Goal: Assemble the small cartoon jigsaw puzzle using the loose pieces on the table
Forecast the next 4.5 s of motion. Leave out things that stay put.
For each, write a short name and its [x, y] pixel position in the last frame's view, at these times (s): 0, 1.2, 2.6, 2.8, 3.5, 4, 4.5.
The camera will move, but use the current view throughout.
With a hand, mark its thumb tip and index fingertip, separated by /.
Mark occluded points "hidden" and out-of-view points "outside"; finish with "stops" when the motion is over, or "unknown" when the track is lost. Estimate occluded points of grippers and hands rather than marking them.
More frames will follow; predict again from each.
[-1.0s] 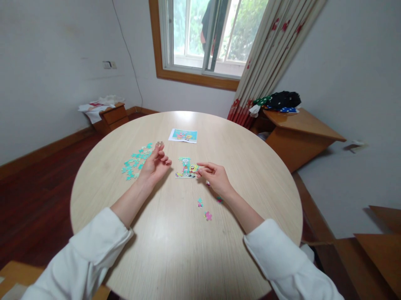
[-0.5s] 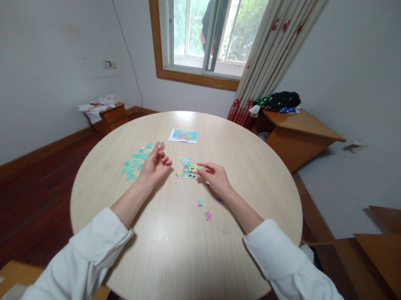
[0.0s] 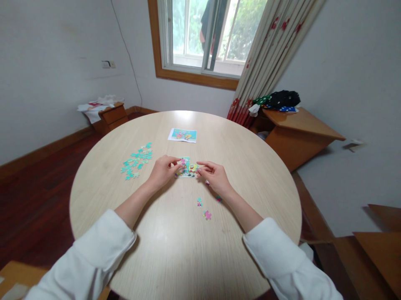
left hand: [181, 164]/[181, 162] [183, 172]/[180, 172] [179, 170]/[181, 172] [179, 170]/[181, 172] [179, 170]/[182, 171] [175, 169]/[182, 173] [172, 166]/[177, 169]
right hand: [196, 170]/[195, 164] [197, 172]/[192, 170] [186, 181]/[181, 172] [186, 181]/[181, 172] [187, 181]/[182, 170] [214, 163]/[209, 162] [220, 171]/[218, 168]

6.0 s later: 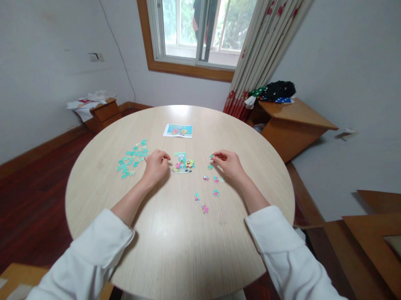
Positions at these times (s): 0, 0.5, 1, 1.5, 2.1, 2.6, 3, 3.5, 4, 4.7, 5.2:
teal puzzle piece with pink tip: [212, 157] [205, 158] [196, 164] [191, 169] [191, 170] [188, 167] stops
left hand: [164, 160]/[170, 162] [167, 162]/[172, 163] [182, 165]/[184, 162] [188, 171]/[189, 170] [189, 173]/[193, 167] [188, 169]/[185, 167] [188, 168]/[188, 166] [189, 169]/[187, 169] [188, 166]/[187, 168] stops
right hand: [211, 158]/[211, 158] [205, 158]/[206, 158] [195, 164]/[197, 164] [191, 169]/[190, 168] [191, 168]/[191, 164] [189, 169]/[191, 166] [189, 168]/[190, 169] [189, 169]/[189, 172] [193, 166]/[196, 173] [191, 165]/[194, 172] [191, 166]/[193, 168]

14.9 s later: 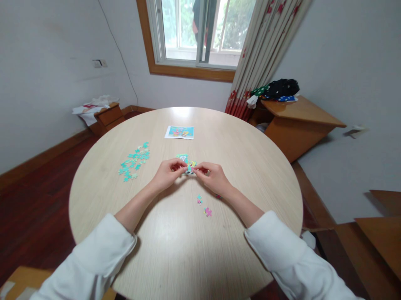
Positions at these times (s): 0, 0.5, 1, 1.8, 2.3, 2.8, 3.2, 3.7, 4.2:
teal puzzle piece with pink tip: [190, 167] [189, 168] [188, 167] [187, 164] [184, 160] [183, 158] [183, 158] [183, 157] [171, 151]
left hand: [188, 169]/[187, 169] [190, 171]/[190, 166] [188, 170]/[190, 165] [188, 167]/[187, 163] [185, 164]/[184, 159] [184, 162]/[182, 157] [184, 161]/[182, 157] [184, 161]/[181, 156] [173, 153]/[171, 149]
right hand: [194, 170]/[191, 172] [194, 171]/[190, 171] [195, 171]/[190, 171] [194, 170]/[188, 167] [191, 175]/[185, 162] [188, 180]/[184, 158] [187, 181]/[183, 158] [187, 182]/[183, 158] [186, 184]/[179, 172]

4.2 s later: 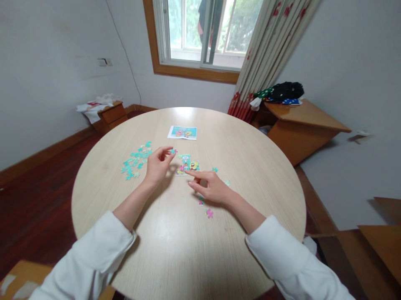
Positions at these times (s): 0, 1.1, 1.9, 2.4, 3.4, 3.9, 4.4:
teal puzzle piece with pink tip: [174, 152] [177, 156] [176, 156] [176, 164] [171, 165] [172, 166] hidden
left hand: [176, 153]/[174, 149] [181, 157]/[176, 154] [180, 157]/[175, 155] [177, 166]/[176, 164] [170, 166]/[171, 163] [181, 167]/[180, 164] [183, 171]/[183, 169]
right hand: [188, 184]/[182, 173] [188, 184]/[182, 177] [189, 184]/[183, 180] [205, 168]/[200, 169] [201, 206]/[202, 198] [199, 199]/[200, 193] [218, 174]/[218, 175]

